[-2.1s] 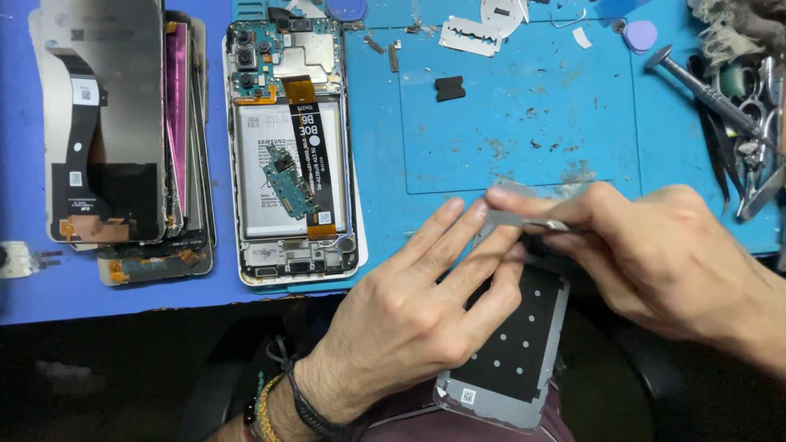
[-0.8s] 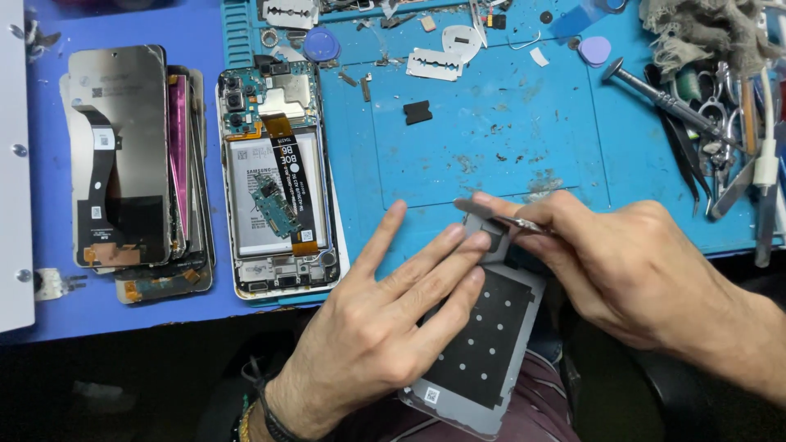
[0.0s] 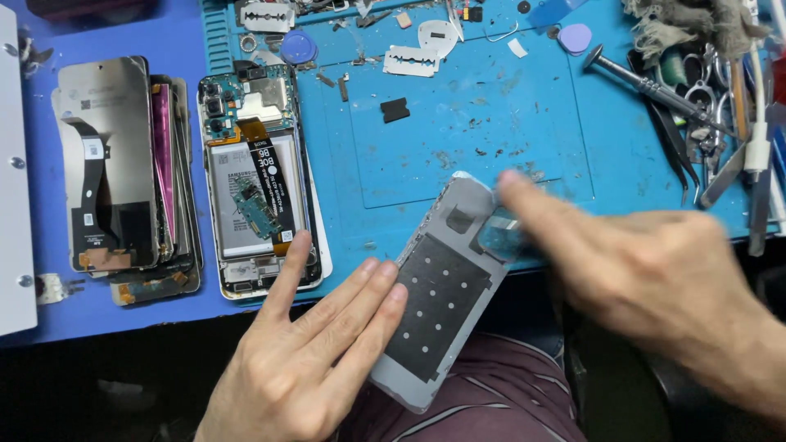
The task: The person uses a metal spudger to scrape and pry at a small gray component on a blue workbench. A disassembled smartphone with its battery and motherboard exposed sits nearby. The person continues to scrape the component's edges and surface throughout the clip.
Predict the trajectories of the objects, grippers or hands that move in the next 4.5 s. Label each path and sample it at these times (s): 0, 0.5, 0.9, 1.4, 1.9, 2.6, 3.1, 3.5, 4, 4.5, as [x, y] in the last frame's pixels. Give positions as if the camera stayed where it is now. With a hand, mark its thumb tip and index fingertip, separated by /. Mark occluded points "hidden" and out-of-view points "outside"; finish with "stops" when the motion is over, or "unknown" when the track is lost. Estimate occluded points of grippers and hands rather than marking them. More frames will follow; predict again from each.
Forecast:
gray phone back cover: [442, 292] [470, 300] [450, 250] [454, 235] [443, 235] [446, 236] [440, 244] stops
metal spudger: [573, 264] [606, 299] [575, 323] [588, 314] [736, 210] [678, 207] [664, 211] [666, 207] [640, 213] [637, 224]
left hand: [379, 336]/[398, 291] [404, 319]/[431, 280] [405, 282]/[424, 229] [445, 277]/[472, 230] [528, 294]/[560, 247] [530, 260]/[541, 219] [526, 226]/[521, 226] [521, 217]/[518, 218] [520, 220]/[516, 225] [522, 224]/[519, 224]
right hand: [566, 224]/[516, 179] [575, 273]/[573, 254] [534, 285]/[560, 274] [539, 269]/[537, 251] [684, 222]/[724, 155] [599, 208]/[636, 196] [592, 212]/[642, 200] [605, 207]/[645, 192] [569, 210]/[613, 202] [571, 215]/[614, 206]

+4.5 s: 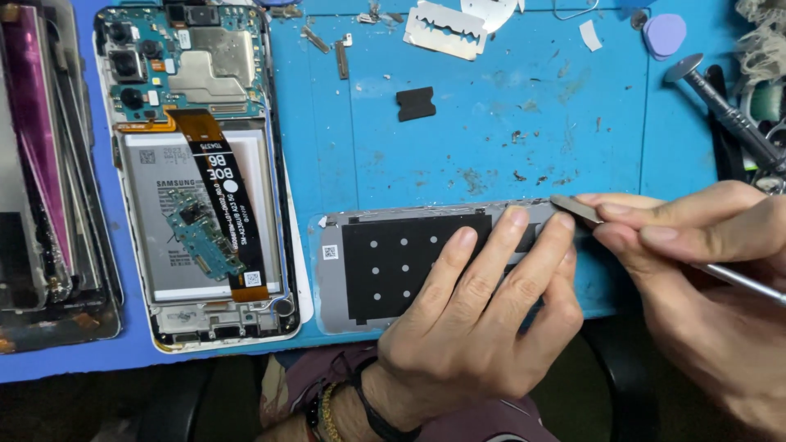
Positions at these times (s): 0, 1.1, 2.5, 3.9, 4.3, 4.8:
right hand: [611, 231]/[676, 236] [610, 234]/[670, 246] [624, 226]/[673, 261] [600, 240]/[662, 259] [607, 240]/[674, 248] [608, 237]/[674, 258]

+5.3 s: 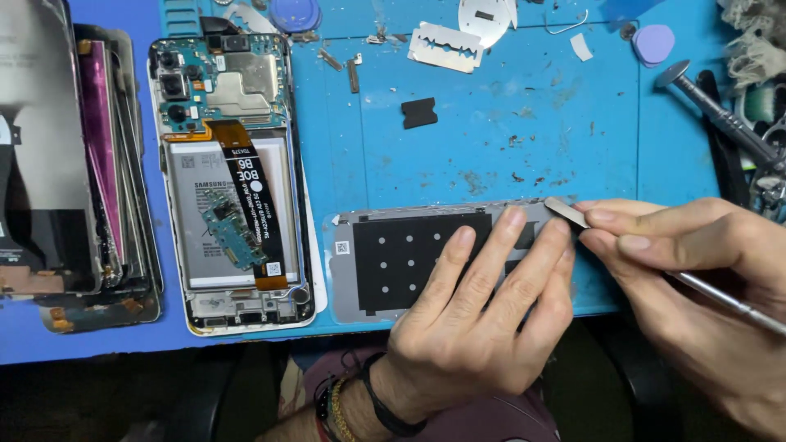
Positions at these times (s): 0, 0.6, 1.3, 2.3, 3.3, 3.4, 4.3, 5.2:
gray phone back cover: [450, 259] [446, 259] [447, 260] [468, 267] [481, 274] [473, 269] [477, 269] [472, 264]
metal spudger: [673, 273] [659, 272] [658, 274] [727, 185] outside outside [625, 227] outside
left hand: [559, 259]/[557, 254] [553, 264]/[553, 255] [554, 262]/[555, 251] [576, 306]/[480, 192] [581, 278]/[537, 216] [575, 270]/[533, 199] [559, 271]/[544, 195] [556, 274]/[531, 181]
right hand: [595, 246]/[648, 252] [577, 246]/[626, 261] [579, 247]/[626, 259] [619, 233]/[630, 181] [735, 192]/[748, 233] [720, 193]/[717, 185] [614, 196]/[595, 191] [735, 162]/[756, 228]

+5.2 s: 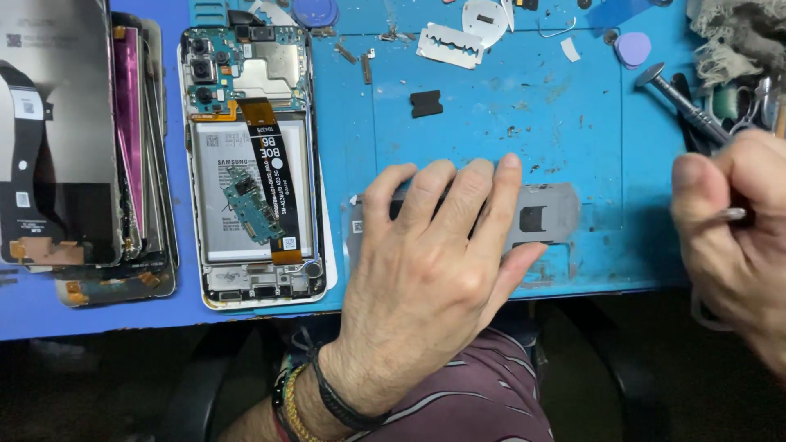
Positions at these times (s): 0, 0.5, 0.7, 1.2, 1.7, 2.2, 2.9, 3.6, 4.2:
metal spudger: [734, 214] [755, 213] [671, 175] [689, 212] [683, 213] [682, 213] [680, 209] [669, 218] [665, 218]
left hand: [536, 246]/[513, 162] [566, 291]/[552, 219] [530, 243]/[541, 221] [536, 224]/[532, 212] [537, 229]/[535, 213] stops
right hand: [687, 155]/[707, 213] [686, 214]/[678, 223] [704, 163]/[647, 160] [626, 212]/[650, 199] [623, 213]/[655, 205] [622, 209]/[664, 204] [619, 207]/[659, 194] [605, 217]/[656, 208] [604, 211]/[651, 204]

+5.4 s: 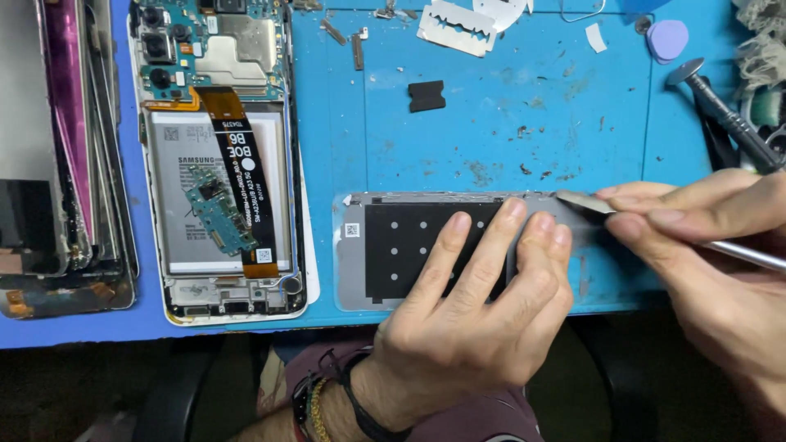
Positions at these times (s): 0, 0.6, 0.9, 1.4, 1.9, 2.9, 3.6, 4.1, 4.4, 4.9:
gray phone back cover: [461, 252] [462, 252] [463, 251] [463, 252] [462, 251] [463, 252] [463, 251] [461, 251] [466, 253] [477, 256]
metal spudger: [700, 241] [695, 250] [690, 246] [688, 247] [690, 245] [696, 261] [702, 247] [697, 248] [736, 232] [669, 244]
left hand: [556, 250]/[557, 232] [556, 252]/[559, 230] [558, 250]/[559, 233] [555, 251]/[559, 232] [556, 256]/[559, 232] [552, 253]/[560, 237] [557, 250]/[559, 235] [555, 252]/[554, 239] [556, 251]/[561, 243] [550, 275]/[573, 245]
right hand: [628, 226]/[684, 228] [617, 232]/[675, 234] [607, 231]/[673, 232] [610, 231]/[666, 232] [612, 229]/[674, 229] [617, 235]/[685, 242] [621, 233]/[688, 233] [613, 236]/[672, 234] [659, 218]/[717, 207] [625, 201]/[589, 187]

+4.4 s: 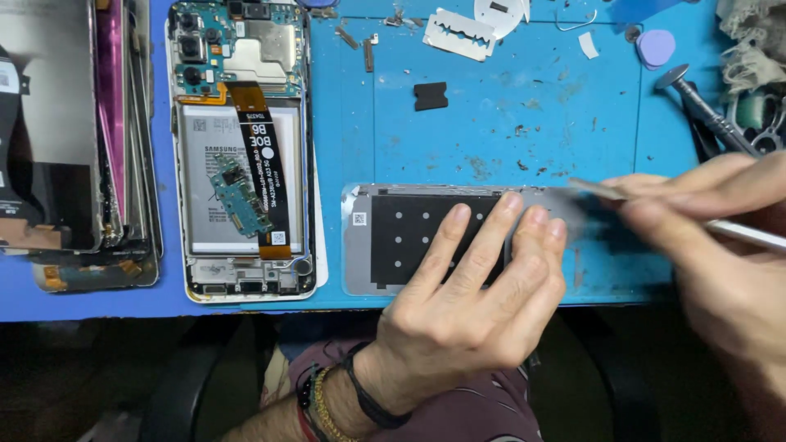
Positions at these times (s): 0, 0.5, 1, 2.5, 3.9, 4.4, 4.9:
metal spudger: [710, 225] [647, 233] [584, 249] [761, 181] [676, 221] [684, 221] [687, 218]
left hand: [545, 239]/[549, 230] [539, 260]/[559, 231] [535, 269]/[556, 244] [537, 255]/[549, 242] stops
right hand: [641, 214]/[692, 202] [608, 196]/[574, 182] [600, 191]/[564, 186] [688, 258]/[655, 263] [608, 219]/[663, 206] [615, 210]/[666, 214] [616, 213]/[673, 205]

